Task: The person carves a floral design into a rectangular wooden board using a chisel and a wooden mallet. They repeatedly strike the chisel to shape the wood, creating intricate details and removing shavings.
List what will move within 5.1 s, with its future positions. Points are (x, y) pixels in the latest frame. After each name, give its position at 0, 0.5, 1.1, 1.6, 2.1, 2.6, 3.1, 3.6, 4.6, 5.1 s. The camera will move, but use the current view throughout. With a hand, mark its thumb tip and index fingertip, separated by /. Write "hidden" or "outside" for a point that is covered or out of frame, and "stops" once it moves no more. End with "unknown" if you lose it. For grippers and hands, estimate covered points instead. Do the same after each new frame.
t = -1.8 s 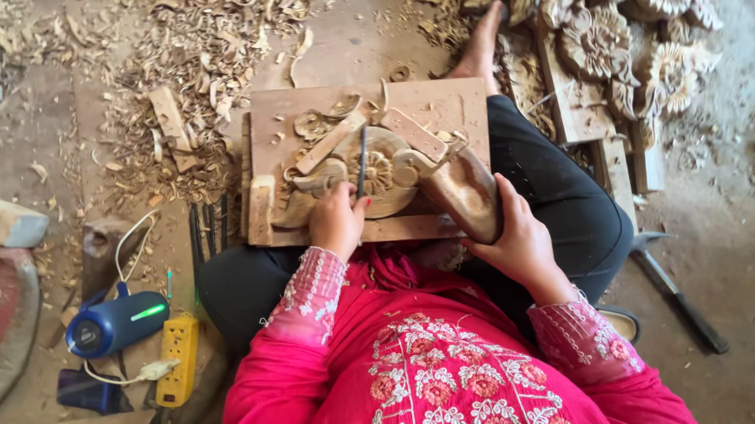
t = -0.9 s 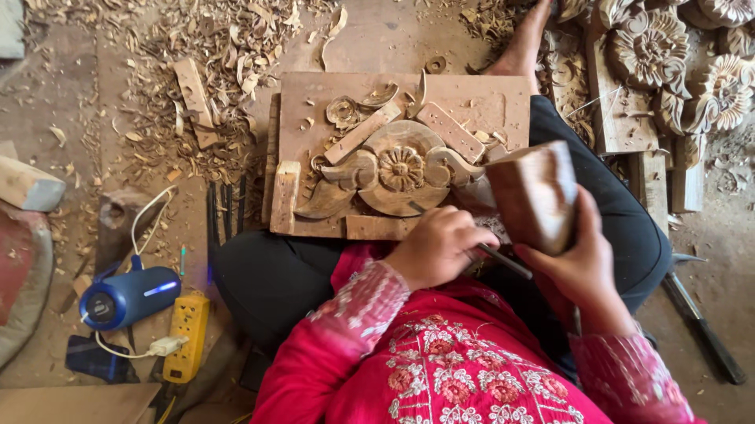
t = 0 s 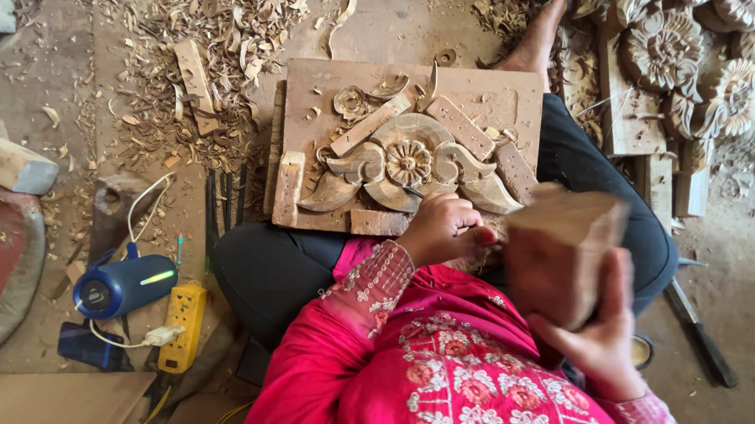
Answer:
wooden mallet: (562, 259) (587, 252) (577, 239) (576, 231) (638, 202) (471, 145) (508, 195) (502, 192) (468, 87) (504, 135)
thin metal chisel: (446, 214) (433, 198) (452, 209) (472, 182) (446, 159) (410, 155) (376, 150) (396, 112) (357, 170) (338, 197)
left hand: (493, 237)/(474, 233) (480, 267)/(475, 252) (504, 227)/(500, 215) (487, 180)/(479, 183) (455, 155)/(460, 162) (436, 169)/(441, 169) (388, 165)/(388, 165) (400, 151)/(393, 146) (387, 156)/(398, 136) (366, 178)/(369, 181)
right hand: (535, 322)/(616, 244) (555, 308)/(642, 243) (544, 284)/(629, 221) (546, 278)/(631, 213) (555, 244)/(635, 147) (487, 232)/(521, 122) (511, 244)/(556, 167) (501, 244)/(542, 176) (509, 129)/(497, 75) (511, 185)/(580, 118)

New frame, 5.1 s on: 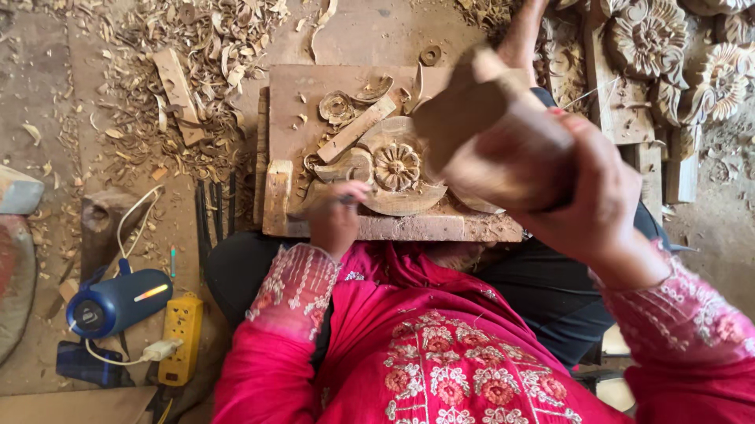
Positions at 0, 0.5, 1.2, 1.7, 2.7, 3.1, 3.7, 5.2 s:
wooden mallet: (495, 139) (531, 158) (511, 68) (543, 143) (532, 206) (523, 227) (431, 328) (517, 240)
thin metal chisel: (330, 205) (341, 169) (371, 157) (313, 140) (313, 217) (381, 253) (388, 250) (149, 293)
left hand: (358, 184)/(361, 186) (372, 179)/(368, 177) (379, 180)/(382, 179) (353, 164)/(353, 166) (341, 223)/(343, 223) (380, 219)/(383, 212) (386, 209)/(381, 210) (163, 281)/(169, 277)
right hand: (505, 189)/(573, 122) (516, 222)/(595, 149) (479, 130)/(469, 66) (538, 216)/(617, 122) (531, 265)/(574, 168) (524, 282)/(565, 203) (470, 343)/(445, 353) (497, 281)/(559, 225)

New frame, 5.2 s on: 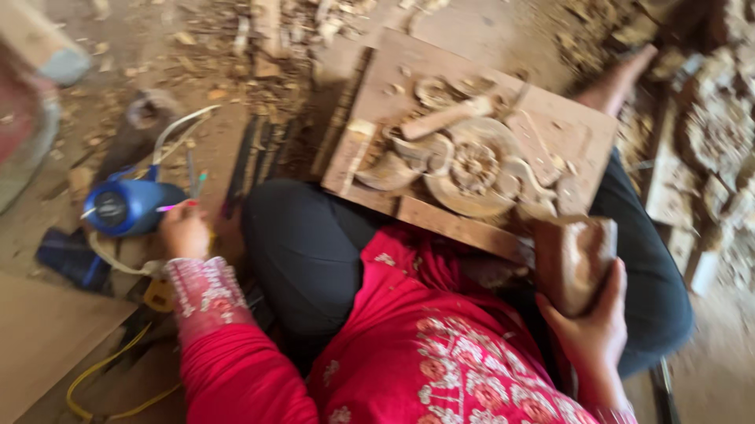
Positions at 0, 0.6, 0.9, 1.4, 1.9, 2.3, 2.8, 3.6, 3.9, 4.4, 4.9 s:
wooden mallet: (573, 264) (583, 267) (586, 266) (576, 271) (585, 268) (594, 278) (716, 269) outside outside (715, 296) outside
thin metal chisel: (179, 206) (230, 154) (233, 161) stops
dark metal chisel: (262, 153) (262, 153) (262, 153) (232, 134) (565, 217) (612, 187) (648, 175) (631, 197) (617, 209) (611, 221) (606, 224)
left hand: (193, 200)/(199, 198) (254, 170)/(242, 166) (264, 175)/(254, 176) (250, 152)/(247, 144) (552, 216)/(581, 210) (700, 192)/(676, 194) (683, 167)/(657, 180) (669, 196)/(635, 204) (660, 212)/(626, 214) (648, 231)/(617, 228) (645, 234)/(615, 230)
right hand: (540, 298)/(623, 260) (552, 306)/(634, 276) (552, 308)/(634, 279) (539, 302)/(628, 261) (557, 302)/(637, 260) (568, 301)/(635, 264) (688, 295)/outside (750, 286)/outside outside (721, 323)/(724, 294) (721, 326)/(714, 291)

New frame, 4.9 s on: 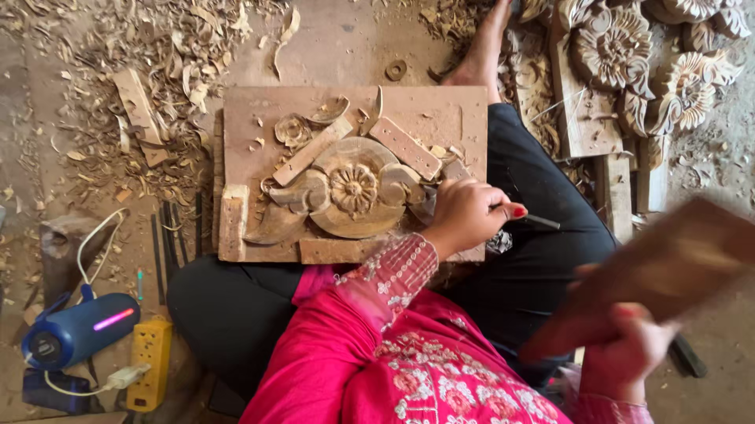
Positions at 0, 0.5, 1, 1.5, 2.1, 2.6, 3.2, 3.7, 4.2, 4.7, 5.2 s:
wooden mallet: (655, 277) (575, 261) (652, 273) (620, 260) (622, 243) (632, 195) (567, 131) (579, 90) (531, 88) (509, 64) (542, 34)
dark metal chisel: (495, 210) (483, 211) (483, 200) (481, 197) (477, 190) (455, 176) (441, 148) (455, 119) (442, 121) (434, 111) (421, 103)
left hand: (526, 213)/(505, 213) (516, 217)/(497, 216) (509, 213)/(490, 213) (509, 206)/(489, 206) (505, 199)/(488, 200) (503, 173)/(487, 177) (484, 128)/(474, 139) (445, 131)/(448, 127) (414, 160)/(414, 148) (413, 155)/(409, 141) (406, 153)/(400, 139)
right hand: (601, 298)/(606, 252) (557, 301)/(620, 239) (584, 299)/(624, 246) (572, 291)/(615, 222) (578, 268)/(606, 214) (587, 236)/(625, 170) (561, 184)/(608, 78) (550, 152)/(665, 52) (533, 132)/(596, 76) (516, 116)/(571, 45) (516, 95)/(596, 3)

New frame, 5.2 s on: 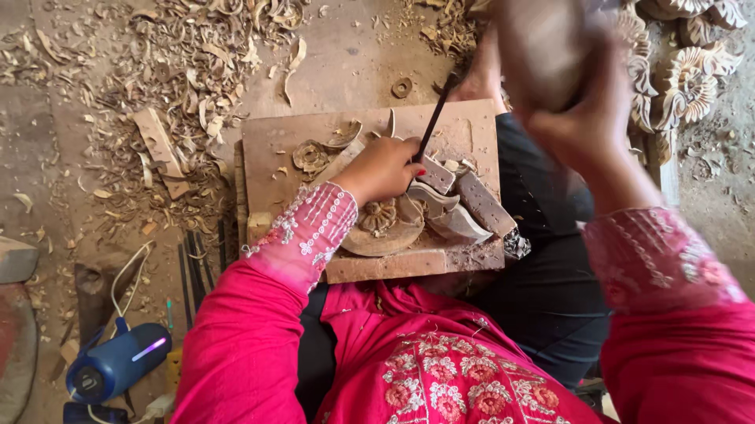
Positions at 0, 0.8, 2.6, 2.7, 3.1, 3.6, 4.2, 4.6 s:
wooden mallet: (545, 53) (501, 38) (345, 54) (342, 77) (316, 132) (305, 178) (510, 198) (490, 211)
dark metal chisel: (432, 124) (405, 124) (358, 155) (359, 154) (351, 188) (354, 206) (430, 225) (365, 195)
left hand: (422, 172)/(414, 160) (410, 171)/(403, 165) (397, 182)/(387, 189) (395, 181)/(386, 188) (392, 195)/(387, 198) (390, 202)/(387, 203) (453, 255)/(446, 257) (403, 212)/(391, 206)
right hand: (525, 110)/(594, 22) (488, 86)/outside (398, 91)/(363, 39) (387, 107)/(350, 42) (365, 140)/(293, 98) (361, 179)/(274, 170) (510, 249)/(553, 173) (500, 268)/(533, 191)

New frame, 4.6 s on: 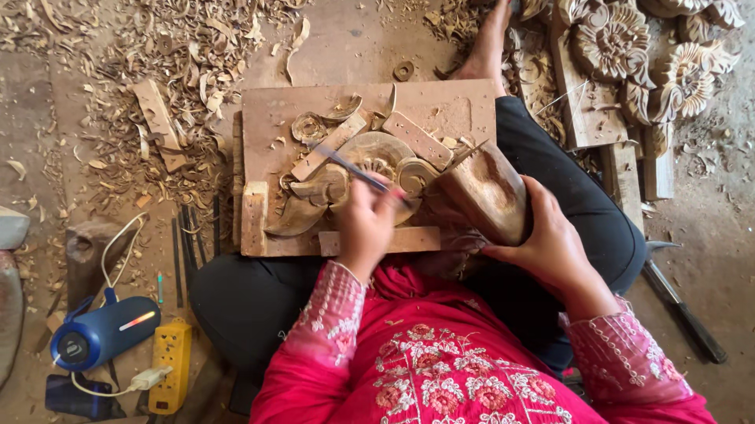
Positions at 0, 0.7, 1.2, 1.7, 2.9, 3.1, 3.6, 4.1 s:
wooden mallet: (481, 194) (482, 191) (433, 114) (358, 60) (508, 31) (505, 49) (560, 69) (609, 132)
dark metal chisel: (360, 173) (357, 181) (366, 177) (369, 147) (427, 122) (442, 118) (464, 128) (494, 152)
left hand: (396, 191)/(385, 186) (389, 173)/(381, 174) (397, 174)/(386, 175) (399, 160)/(389, 162) (427, 156)/(414, 146) (432, 158)/(422, 146) (435, 166)/(440, 152) (446, 178)/(448, 172)
right hand: (489, 250)/(524, 176) (489, 244)/(523, 173) (440, 176)/(499, 75) (414, 109)/(373, 31) (510, 78)/outside (528, 103)/outside (552, 136)/(613, 52) (566, 197)/(646, 141)

